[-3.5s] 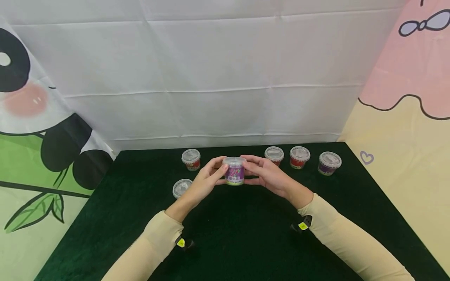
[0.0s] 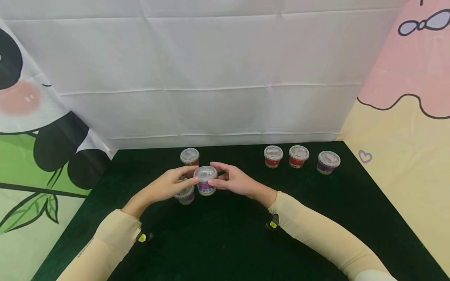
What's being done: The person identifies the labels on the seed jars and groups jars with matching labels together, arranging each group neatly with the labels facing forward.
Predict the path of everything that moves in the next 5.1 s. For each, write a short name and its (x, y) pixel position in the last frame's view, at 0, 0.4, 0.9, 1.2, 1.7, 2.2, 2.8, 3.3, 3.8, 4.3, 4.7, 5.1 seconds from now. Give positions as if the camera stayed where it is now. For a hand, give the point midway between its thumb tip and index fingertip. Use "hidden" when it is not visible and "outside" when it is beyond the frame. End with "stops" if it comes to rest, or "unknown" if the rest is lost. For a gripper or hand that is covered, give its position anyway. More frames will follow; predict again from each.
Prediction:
purple-labeled seed jar: (206, 180) (207, 184) (207, 188) (207, 189) (206, 190) (206, 190) (207, 190) (207, 190) stops
left hand: (193, 173) (194, 179) (195, 184) (194, 186) (194, 187) (194, 187) (194, 187) (194, 187) (200, 183) (233, 165) (253, 149) (261, 146)
right hand: (205, 172) (205, 177) (204, 181) (203, 183) (202, 184) (201, 184) (202, 184) (202, 184) (208, 179) (244, 154) (267, 142) (271, 143)

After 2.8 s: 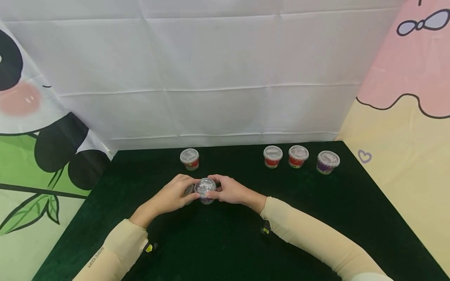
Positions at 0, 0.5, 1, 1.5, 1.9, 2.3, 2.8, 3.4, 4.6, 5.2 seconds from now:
left hand: (194, 187) (194, 188) (200, 183) (233, 165) (253, 149) (260, 146) (265, 150) (264, 151) (263, 150) (258, 143)
right hand: (202, 184) (202, 184) (208, 179) (244, 154) (267, 142) (271, 143) (270, 149) (270, 149) (270, 151) (267, 145)

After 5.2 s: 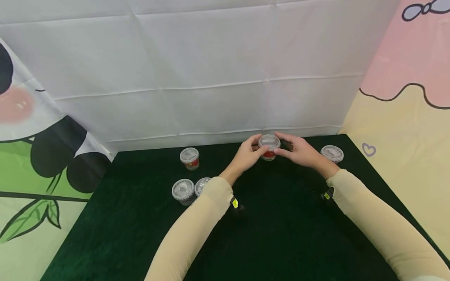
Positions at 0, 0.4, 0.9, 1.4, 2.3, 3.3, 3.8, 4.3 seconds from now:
red-labeled seed jar: (269, 147) (259, 146) (246, 157) (241, 161) (239, 163) (241, 167) (240, 163) (240, 163)
left hand: (258, 140) (248, 137) (232, 145) (227, 150) stops
right hand: (268, 142) (261, 138) (247, 147) (242, 152) (239, 154) (240, 155) (241, 152) (237, 153)

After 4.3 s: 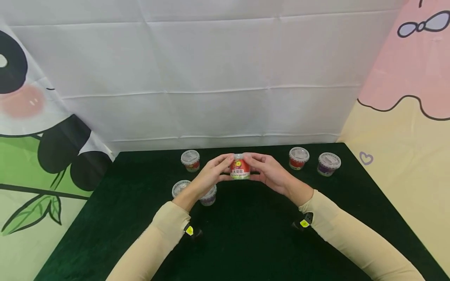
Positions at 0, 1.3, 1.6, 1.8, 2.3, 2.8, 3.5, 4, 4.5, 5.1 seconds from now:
red-labeled seed jar: (240, 166) (237, 167) (234, 162) (230, 156) (221, 142) (213, 144) (209, 155) (209, 159) stops
left hand: (227, 156) (222, 155) (220, 150) (216, 145) (209, 131) (202, 136) (199, 151) (198, 156) stops
right hand: (237, 156) (237, 155) (235, 151) (231, 146) (222, 131) (213, 135) (209, 148) (209, 153) stops

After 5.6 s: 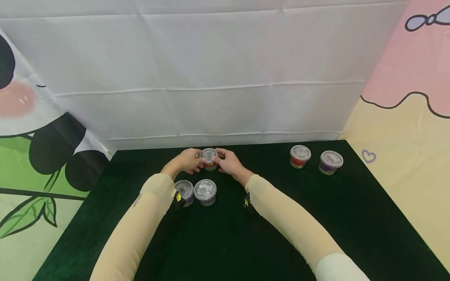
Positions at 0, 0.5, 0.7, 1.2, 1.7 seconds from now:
left hand: (198, 156) (198, 154) (200, 153) (219, 151) (258, 154)
right hand: (208, 153) (211, 151) (214, 150) (233, 149) (273, 138)

